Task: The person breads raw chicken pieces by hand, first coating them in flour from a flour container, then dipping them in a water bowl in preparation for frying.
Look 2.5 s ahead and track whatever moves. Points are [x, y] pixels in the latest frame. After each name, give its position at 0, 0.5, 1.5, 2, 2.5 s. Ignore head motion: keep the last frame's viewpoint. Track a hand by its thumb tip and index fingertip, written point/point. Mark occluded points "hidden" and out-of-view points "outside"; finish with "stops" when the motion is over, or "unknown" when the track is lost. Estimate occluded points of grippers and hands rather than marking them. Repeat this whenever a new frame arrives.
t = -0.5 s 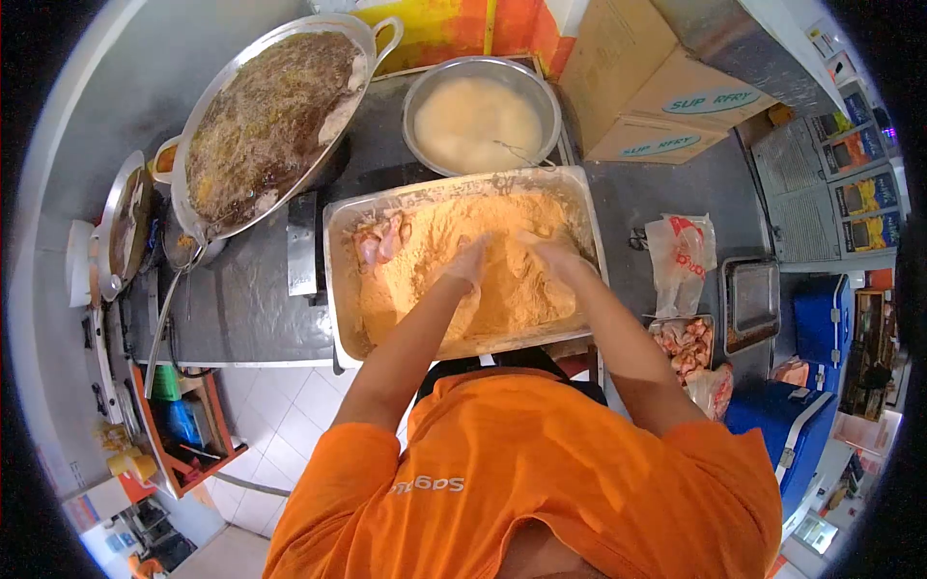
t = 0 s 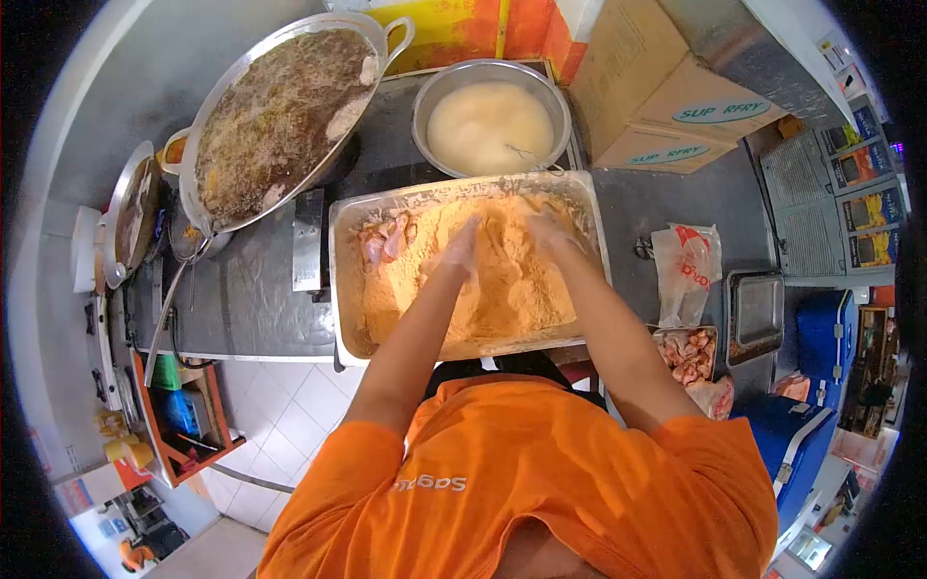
flour-coated chicken piece: [501, 236] [498, 273] [489, 271] [497, 277] [487, 263]
left hand: [485, 235]/[484, 228] [480, 295]/[482, 263] [478, 272]/[478, 256] [479, 283]/[478, 264] [465, 259]/[466, 242]
right hand: [516, 209]/[540, 203] [506, 289]/[518, 252] [500, 289]/[514, 247] [506, 287]/[516, 265] [497, 276]/[500, 251]

